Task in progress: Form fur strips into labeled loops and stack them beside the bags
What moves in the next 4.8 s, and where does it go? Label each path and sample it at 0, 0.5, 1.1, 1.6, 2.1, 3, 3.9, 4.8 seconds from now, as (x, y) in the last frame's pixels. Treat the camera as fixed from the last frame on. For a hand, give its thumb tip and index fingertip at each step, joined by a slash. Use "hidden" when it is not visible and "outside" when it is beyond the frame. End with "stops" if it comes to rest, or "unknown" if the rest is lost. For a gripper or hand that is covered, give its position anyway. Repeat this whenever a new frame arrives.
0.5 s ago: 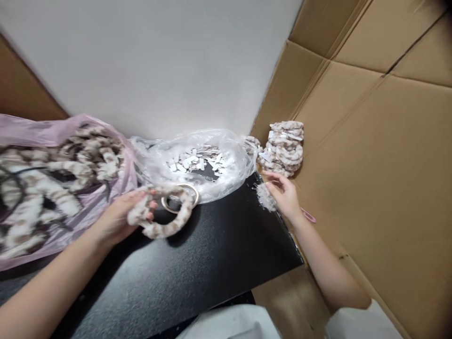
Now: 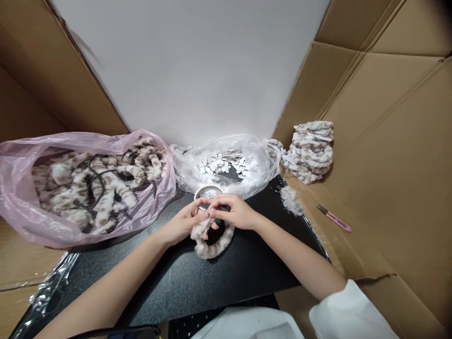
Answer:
white and brown fur loop: (212, 235) (217, 238) (216, 242) (220, 244) (166, 178) (195, 194) (199, 197) (195, 201)
roll of white tape: (208, 196) (208, 196) (208, 196) (208, 196) (209, 196) (204, 205) (205, 212) (208, 214)
left hand: (211, 213)/(215, 206) (212, 225)/(211, 214) (214, 216)/(207, 212) (208, 235)/(206, 243) (164, 186)/(166, 194) (209, 218)/(213, 213) (209, 225)/(206, 226) (208, 227)/(198, 234)
right hand: (208, 214)/(205, 214) (213, 211)/(213, 211) (213, 211)/(214, 212) (214, 214)/(212, 216) (219, 207)/(214, 206) (211, 211)/(218, 207) (215, 212)/(218, 206) (230, 228)/(239, 224)

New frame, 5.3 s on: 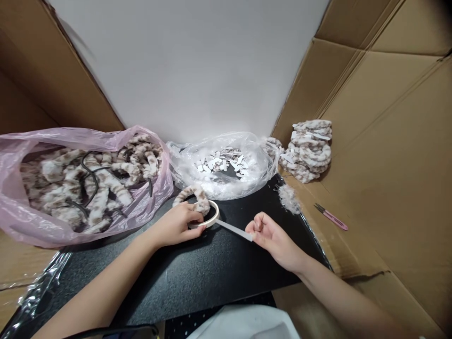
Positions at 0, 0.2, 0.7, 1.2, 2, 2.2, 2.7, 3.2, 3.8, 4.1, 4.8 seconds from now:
white and brown fur loop: (191, 200) (190, 201) (192, 202) (191, 204) (180, 201) (179, 205) (178, 202) (192, 208) (209, 215) (209, 217) (213, 214)
roll of white tape: (207, 214) (205, 212) (207, 217) (204, 217) (196, 221) (186, 213) stops
strip of white tape: (234, 230) (236, 238) (240, 223) (209, 239) (239, 245) (265, 201) (283, 180) (237, 202) (237, 202) (240, 201) (243, 199)
left hand: (204, 226)/(197, 231) (208, 225)/(196, 230) (205, 232)/(203, 235) (205, 230)/(199, 235) (196, 225)/(187, 235) (198, 223)/(192, 228) (191, 210)/(192, 199) unknown
right hand: (253, 233)/(261, 230) (261, 245)/(268, 242) (261, 221)/(265, 217) (210, 232)/(218, 224) (237, 237)/(237, 239) (266, 211)/(265, 195) (279, 198)/(293, 172) (225, 211)/(246, 178) (231, 213)/(244, 183) (230, 211)/(241, 185) (232, 209)/(243, 182)

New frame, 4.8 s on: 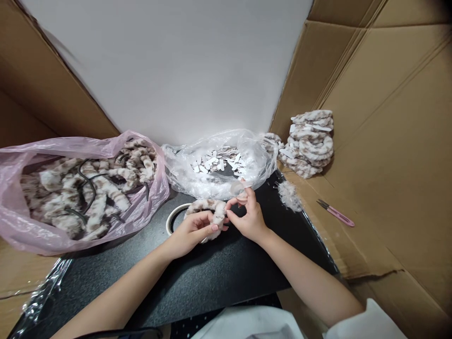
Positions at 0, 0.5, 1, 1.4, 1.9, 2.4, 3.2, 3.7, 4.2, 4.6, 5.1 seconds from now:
strip of white tape: (239, 199) (238, 200) (239, 198) (240, 206) (223, 220) (222, 219) (223, 227) (222, 221) (222, 218) (225, 218) hidden
left hand: (220, 226)/(214, 230) (219, 223)/(214, 214) (221, 225)/(217, 229) (220, 220)/(212, 223) (218, 216)/(210, 215) (219, 217)/(214, 220) (218, 214)/(215, 217) (217, 210)/(214, 214) (219, 216)/(215, 214) (219, 219)/(218, 217) (213, 212)/(210, 214)
right hand: (229, 210)/(237, 182) (228, 212)/(234, 183) (228, 210)/(236, 182) (244, 208)/(237, 198) (221, 223)/(222, 231) (218, 220)/(222, 228) (217, 224)/(223, 229) (217, 219)/(219, 228) (217, 218)/(222, 229) (218, 216)/(224, 227) (218, 222)/(218, 226)

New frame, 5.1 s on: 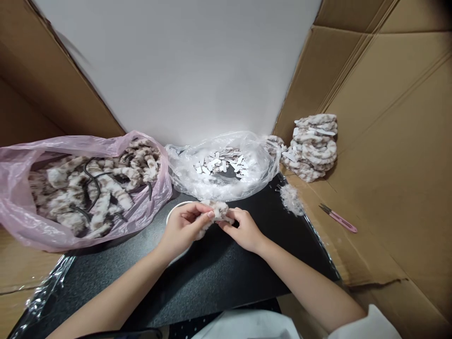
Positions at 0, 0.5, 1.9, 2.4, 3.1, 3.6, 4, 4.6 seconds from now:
white and brown fur loop: (214, 215) (191, 188) (219, 207) (213, 208) (211, 211) (211, 216) stops
left hand: (215, 214)/(211, 216) (201, 179)/(197, 182) (213, 212)/(219, 219) (213, 201)/(210, 202) (213, 197)/(204, 193) (215, 199)/(211, 210) (211, 195)/(207, 211) (207, 197)/(202, 206)
right hand: (219, 224)/(219, 228) (231, 206)/(227, 201) (210, 203)/(209, 187) (206, 190)/(215, 178) (204, 192)/(215, 182) (206, 198)/(211, 187) (209, 198)/(205, 192) (217, 199)/(207, 190)

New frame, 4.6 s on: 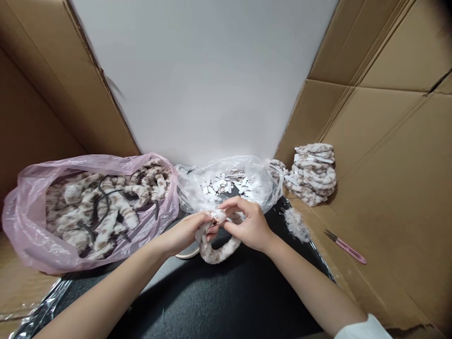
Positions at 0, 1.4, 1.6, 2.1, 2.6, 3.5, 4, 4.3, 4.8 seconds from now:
white and brown fur loop: (220, 238) (228, 223) (231, 225) (227, 225) (226, 224) (215, 232) (211, 234) (213, 231) (223, 226)
left hand: (218, 219)/(212, 228) (219, 226)/(227, 225) (224, 230)/(229, 230) (227, 228)/(228, 235) (226, 225)/(217, 227) (219, 222)/(221, 224) (217, 215)/(219, 215) (221, 224)/(220, 217) (220, 229)/(224, 226)
right hand: (227, 221)/(219, 212) (219, 216)/(223, 207) (221, 219)/(226, 204) (220, 214)/(230, 199) (220, 216)/(229, 200) (218, 224)/(223, 220) (227, 226)/(217, 222) (234, 226)/(222, 222) (222, 215)/(221, 218)

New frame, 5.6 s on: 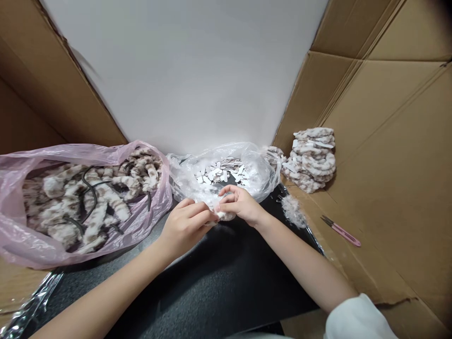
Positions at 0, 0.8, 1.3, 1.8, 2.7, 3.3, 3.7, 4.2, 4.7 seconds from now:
white and brown fur loop: (220, 210) (219, 215) (217, 214) (211, 212) (216, 213) (217, 212) (212, 213) (208, 217) (223, 225)
left hand: (214, 218)/(214, 224) (218, 217)/(210, 219) (216, 212)/(212, 215) (215, 207)/(206, 210) (213, 213)/(210, 217) (215, 213)/(211, 217) (215, 208)/(208, 213) (207, 196)/(204, 209) (211, 214)/(202, 223)
right hand: (214, 210)/(220, 196) (215, 209)/(223, 195) (215, 206)/(224, 194) (221, 205)/(221, 207) (216, 218)/(218, 201) (215, 216)/(213, 206) (213, 209)/(208, 212) (215, 208)/(210, 207) (218, 204)/(220, 196)

